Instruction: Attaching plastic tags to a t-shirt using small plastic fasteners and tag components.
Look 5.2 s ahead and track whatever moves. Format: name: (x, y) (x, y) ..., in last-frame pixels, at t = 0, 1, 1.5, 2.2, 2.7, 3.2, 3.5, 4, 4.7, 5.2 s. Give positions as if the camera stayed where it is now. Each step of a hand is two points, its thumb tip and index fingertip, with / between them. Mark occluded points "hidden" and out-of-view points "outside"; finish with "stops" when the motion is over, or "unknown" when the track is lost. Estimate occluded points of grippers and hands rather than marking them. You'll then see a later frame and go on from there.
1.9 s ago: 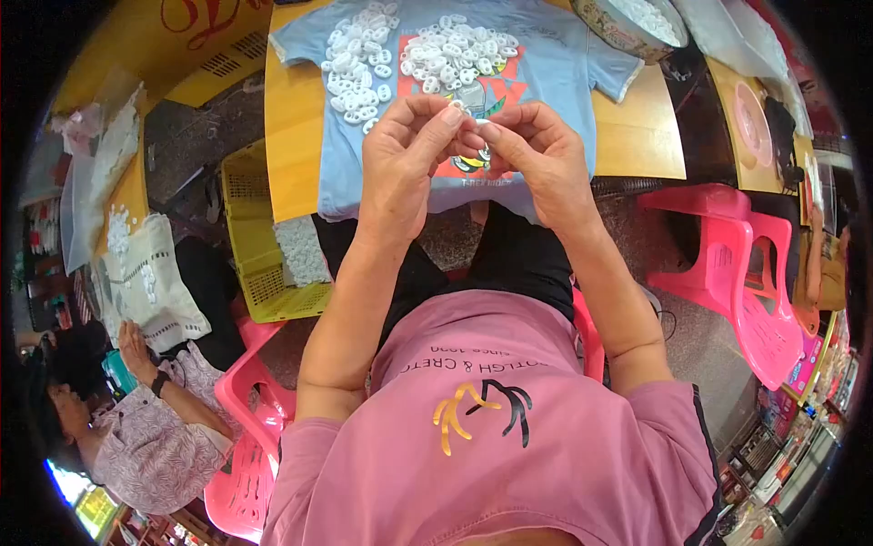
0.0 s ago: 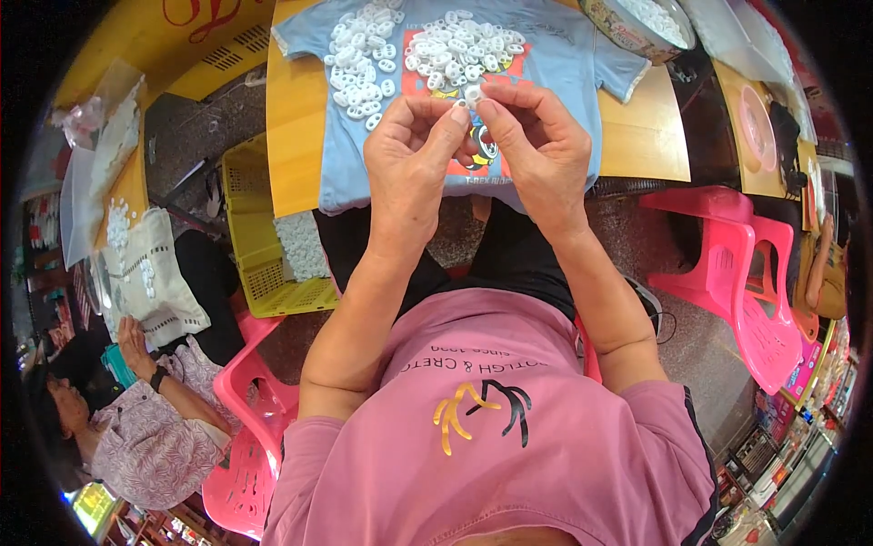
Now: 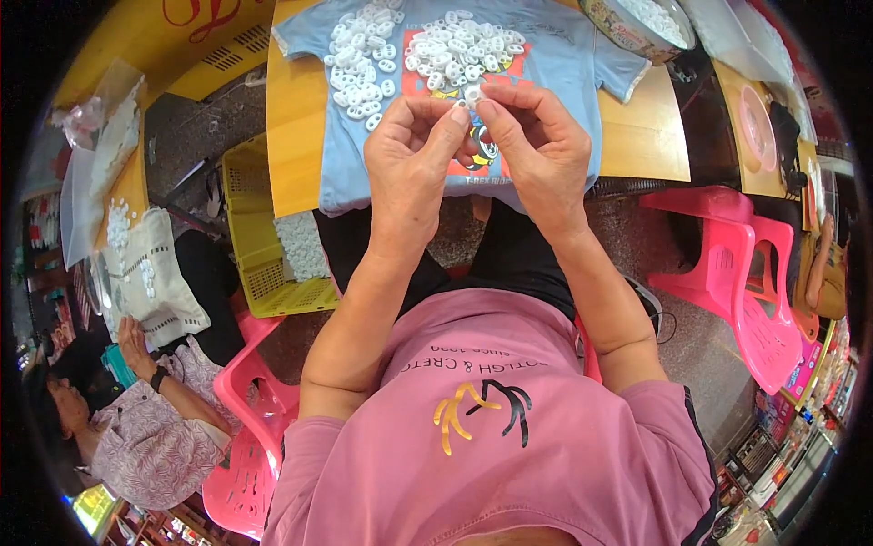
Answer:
white oval plastic tag cover: (472, 94) (462, 108) (423, 139) (321, 199) hidden hidden hidden hidden hidden hidden
white plastic tag base: (460, 105) (452, 119) (423, 144) (321, 202) hidden hidden hidden hidden hidden hidden
white plastic tag base: hidden hidden hidden hidden hidden (468, 93) (470, 133) (482, 151) stops
left hand: (459, 110)/(457, 112) (444, 122)/(449, 118) (410, 143)/(462, 118) (317, 205)/(338, 177) (266, 242)/(250, 230) (383, 160)/(385, 142) (467, 142)/(469, 133) (475, 155)/(476, 147) stops
right hand: (484, 112)/(488, 91) (482, 114)/(476, 95) (450, 136)/(456, 85) (394, 188)/(390, 127) (468, 88)/(469, 75) (475, 87)/(471, 96) (483, 135)/(477, 140) (556, 115)/(558, 107) (545, 111)/(547, 103) (542, 107)/(548, 97)

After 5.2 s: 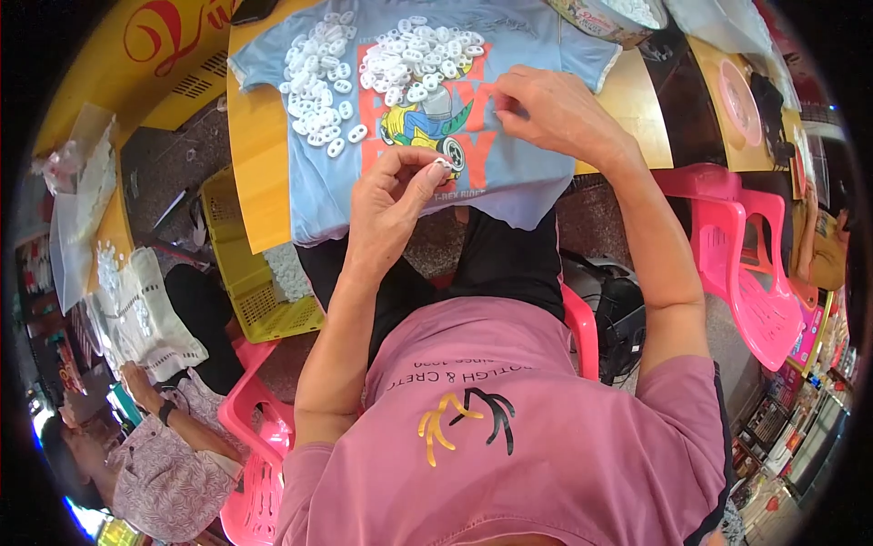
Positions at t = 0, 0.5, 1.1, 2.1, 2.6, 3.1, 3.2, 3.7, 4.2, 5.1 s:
white plastic tag base: (445, 162) (438, 151) (450, 144) (443, 132) (450, 138) (453, 144) (452, 141) (445, 145) (435, 133) (446, 158)
left hand: (438, 167)/(440, 160) (434, 154)/(436, 152) (447, 148)/(443, 144) (444, 137)/(441, 136) (444, 141)/(445, 142) (451, 149)/(448, 148) (448, 147)/(446, 146) (437, 149)/(441, 148) (430, 135)/(433, 135) (440, 160)/(439, 163)
right hand: (508, 109)/(514, 97) (529, 101)/(518, 91) (470, 132)/(457, 137) (458, 130)/(455, 127) (475, 137)/(473, 122) (466, 147)/(471, 143) (461, 149)/(467, 146) (458, 152)/(464, 145) (460, 138)/(462, 131) (463, 160)/(472, 147)

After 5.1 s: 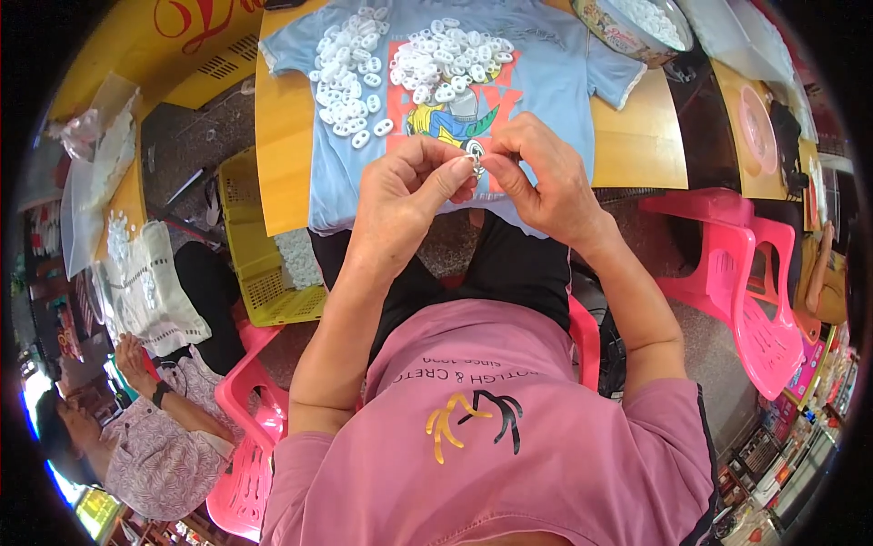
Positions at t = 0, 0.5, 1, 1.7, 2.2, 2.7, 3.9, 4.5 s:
white plastic tag base: (472, 160) (480, 164) (432, 135) (419, 131) (434, 140) (439, 146) (440, 139) (444, 140)
white oval plastic tag cover: hidden hidden hidden (439, 102) (450, 116) (456, 120) (462, 127) (454, 130)
left hand: (466, 161)/(464, 164) (472, 170)/(471, 171) (428, 140)/(433, 142) (410, 133)/(415, 131) (426, 144)/(432, 135) (437, 155)/(439, 141) (438, 142)/(440, 142) (441, 146)/(443, 146)
right hand: (488, 163)/(498, 151) (490, 161)/(495, 161) (454, 130)/(459, 126) (456, 109)/(453, 99) (463, 129)/(455, 102) (465, 129)/(455, 105) (477, 132)/(466, 112) (469, 140)/(462, 120)

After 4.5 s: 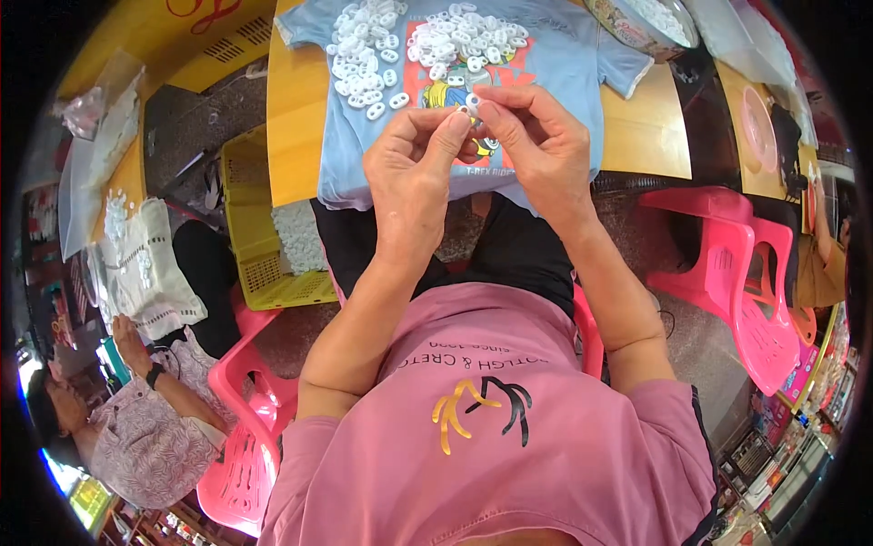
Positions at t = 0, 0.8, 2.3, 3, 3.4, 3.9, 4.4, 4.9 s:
white plastic tag base: (464, 111) (457, 115) (425, 151) (278, 210) hidden hidden hidden hidden
white oval plastic tag cover: (473, 102) (466, 107) (427, 148) (278, 208) hidden hidden hidden hidden
white plastic tag base: hidden hidden hidden hidden hidden (461, 122) (494, 155) (476, 124)
left hand: (461, 115)/(462, 117) (451, 117)/(456, 122) (418, 159)/(465, 140) (288, 210)/(294, 182) (265, 242)/(253, 230) (432, 161)/(441, 139) (483, 168)/(485, 152) (470, 120)/(472, 125)
right hand: (488, 112)/(481, 94) (479, 118)/(470, 101) (449, 154)/(454, 82) (460, 99)/(457, 88) (458, 80)/(463, 74) (475, 117)/(466, 118) (504, 145)/(491, 135) (539, 85)/(539, 77)

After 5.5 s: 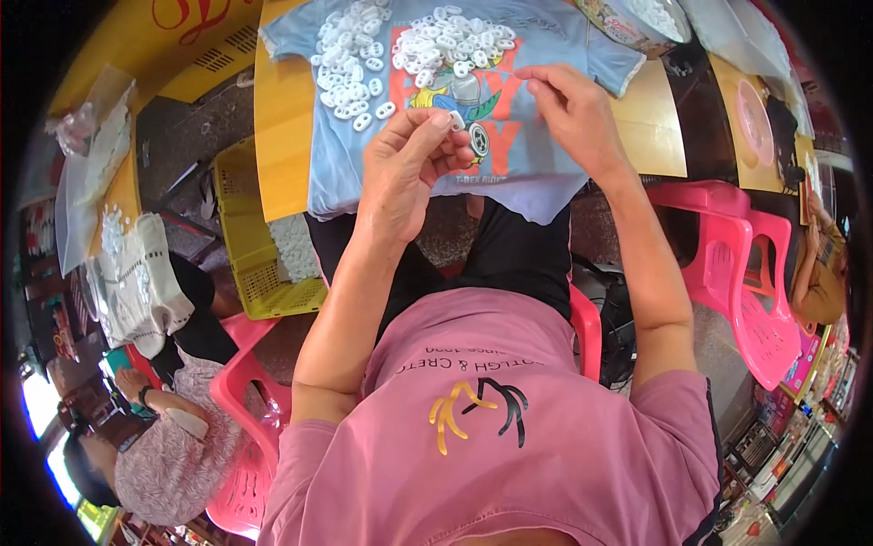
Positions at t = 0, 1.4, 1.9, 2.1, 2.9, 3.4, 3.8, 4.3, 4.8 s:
white plastic tag base: (454, 120) (478, 122) (480, 127) (482, 129) (479, 131) (477, 129) (471, 120) (475, 132) (481, 127)
left hand: (441, 115)/(450, 119) (471, 127)/(477, 124) (479, 130)/(474, 132) (481, 131)/(476, 135) (475, 131)/(474, 133) (474, 135)/(471, 137) (470, 126)/(465, 126) (468, 144)/(464, 145) (476, 135)/(480, 138)
right hand: (536, 87)/(528, 67) (505, 111)/(495, 108) (501, 114)/(486, 121) (501, 114)/(489, 123) (486, 122)/(486, 128) (491, 126)/(499, 123) (480, 118)/(488, 117) (489, 139)/(497, 129) (489, 131)/(499, 131)

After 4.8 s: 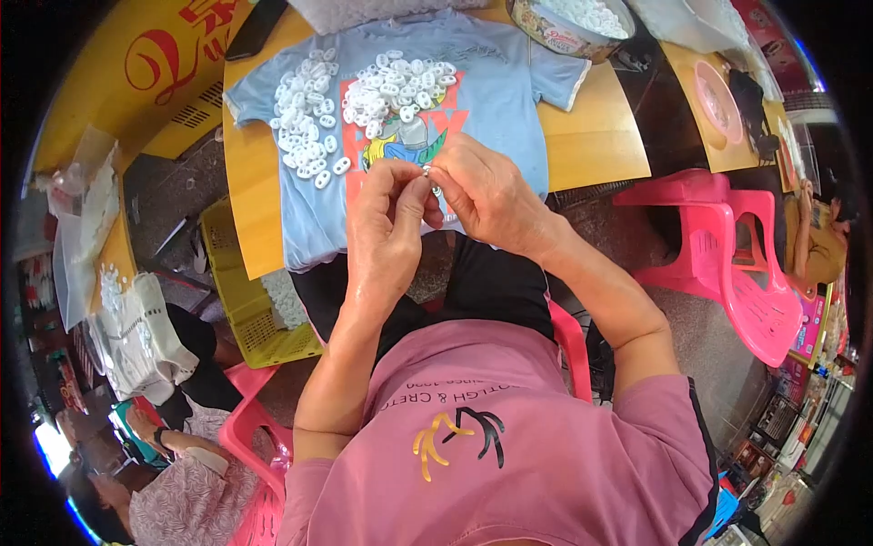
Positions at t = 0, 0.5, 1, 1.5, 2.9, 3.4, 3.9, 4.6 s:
white plastic tag base: (427, 171) (425, 170) (364, 186) (355, 188) (398, 155) (399, 162) (373, 189) (389, 180)
white oval plastic tag cover: hidden hidden (372, 131) (377, 131) (404, 147) (404, 154) (373, 185) (391, 179)
left hand: (423, 180)/(428, 182) (422, 177)/(425, 180) (359, 187)/(366, 188) (351, 188)/(359, 191) (396, 158)/(404, 165) (393, 170)/(401, 168) (359, 195)/(402, 170) (377, 183)/(413, 174)
right hand: (434, 175)/(443, 173) (435, 173)/(445, 172) (384, 131)/(387, 125) (383, 136)/(374, 119) (421, 152)/(412, 134) (421, 153)/(409, 140) (396, 188)/(399, 126) (405, 186)/(398, 129)

